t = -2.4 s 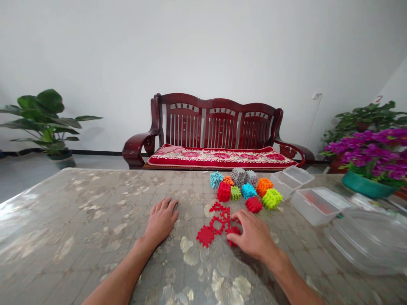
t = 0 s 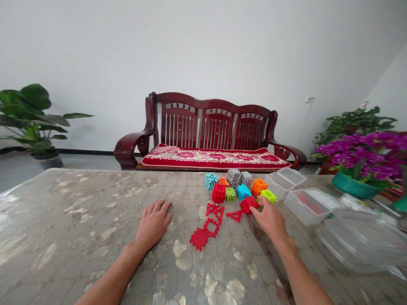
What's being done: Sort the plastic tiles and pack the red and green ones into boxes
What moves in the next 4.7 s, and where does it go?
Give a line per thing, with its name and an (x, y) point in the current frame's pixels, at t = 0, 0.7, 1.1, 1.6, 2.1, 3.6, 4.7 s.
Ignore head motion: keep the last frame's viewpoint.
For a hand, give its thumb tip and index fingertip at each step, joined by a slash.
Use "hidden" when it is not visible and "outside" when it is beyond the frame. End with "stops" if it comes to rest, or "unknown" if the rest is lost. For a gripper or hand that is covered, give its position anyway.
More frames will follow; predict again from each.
solid red square tile: (199, 239) (199, 239) (199, 239) (199, 239) (200, 238) (251, 203) (250, 203)
right hand: (253, 207)/(257, 198) (252, 207)/(254, 198) (252, 207)/(254, 198) (252, 208)/(254, 199) (210, 238)/(207, 222) (249, 206)/(251, 197) (245, 209)/(257, 195)

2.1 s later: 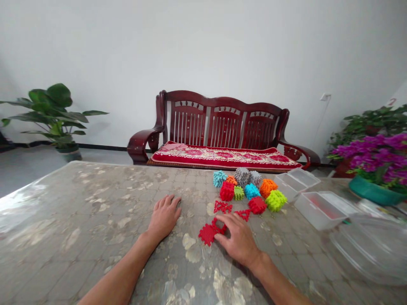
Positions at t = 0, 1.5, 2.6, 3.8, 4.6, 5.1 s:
solid red square tile: (208, 234) (260, 203) (258, 202) (258, 202) hidden hidden
hollow red square tile: (219, 225) (219, 225) (219, 225) (219, 225) (218, 230) (230, 213)
right hand: (218, 234)/(215, 218) (258, 205)/(260, 197) (253, 209)/(266, 195) (257, 205)/(266, 194) (224, 241)/(217, 221) (235, 221)/(234, 203)

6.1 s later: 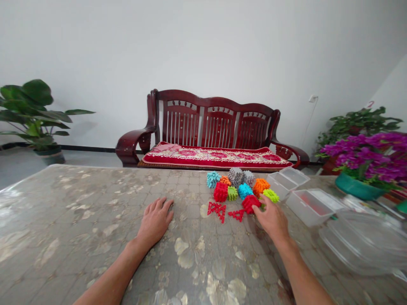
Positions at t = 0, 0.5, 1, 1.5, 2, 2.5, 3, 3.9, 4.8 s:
red triangular tile: (237, 214) (237, 214) (235, 217) (233, 220) (232, 222) (231, 222) (232, 223) (255, 200) hidden
right hand: (255, 205)/(259, 195) (253, 205)/(254, 197) (228, 222)/(223, 213) (230, 223)/(230, 213) (233, 225)/(230, 216) (240, 226)/(233, 216) (243, 225)/(235, 214) (261, 204)/(259, 196) (219, 223)/(220, 211)

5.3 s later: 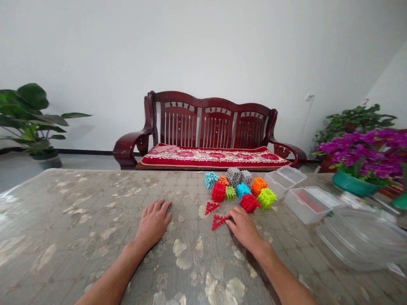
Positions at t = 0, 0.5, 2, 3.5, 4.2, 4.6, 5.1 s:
red triangular tile: (219, 222) (211, 219) (252, 197) hidden hidden hidden hidden
red triangular tile: (211, 208) (211, 208) (211, 208) (211, 211) (212, 211) (252, 192) (251, 196)
right hand: (228, 220)/(226, 221) (221, 222)/(220, 219) (259, 202)/(259, 202) (221, 216)/(217, 216) (223, 217)/(217, 216) (261, 199)/(258, 194) (260, 201)/(258, 196)

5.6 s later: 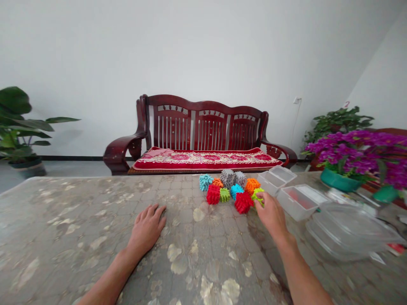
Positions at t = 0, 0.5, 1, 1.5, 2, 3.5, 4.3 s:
clear plastic box with hinged lid: (296, 202) (295, 202) (297, 198) (253, 181) (173, 238) (173, 238) (167, 247)
bunch of red tiles: (213, 190) (213, 190) (213, 190) (213, 190) (213, 190) (212, 190) (159, 235)
left hand: (161, 217)/(164, 208) (161, 217)/(163, 208) (161, 217)/(163, 207) (161, 214)/(165, 206) (161, 208)/(168, 196) (162, 218)/(168, 202) (158, 218)/(158, 197)
right hand: (257, 200)/(256, 197) (285, 200)/(288, 193) (289, 195)/(287, 192) (252, 196)/(243, 190) (180, 250)/(167, 250) (216, 194)/(212, 182) (168, 243)/(163, 230)

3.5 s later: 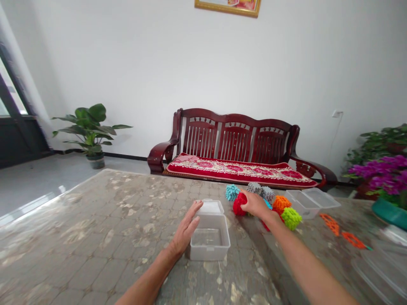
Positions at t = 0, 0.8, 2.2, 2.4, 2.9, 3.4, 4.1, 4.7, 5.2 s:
bunch of red tiles: (240, 201) (200, 231) (205, 239) stops
bunch of red tiles: hidden (232, 206) (232, 206) (232, 206) (237, 203) (238, 203) (200, 233) (202, 237) (202, 237)
left hand: (198, 218)/(202, 204) (196, 217)/(194, 199) stops
right hand: (244, 205)/(240, 193) (203, 241)/(198, 228) (229, 223)/(226, 203) (240, 209)/(240, 194) (239, 212)/(238, 196) (240, 208)/(238, 196) (207, 236)/(202, 220) (241, 218)/(236, 199) (242, 217)/(236, 204)

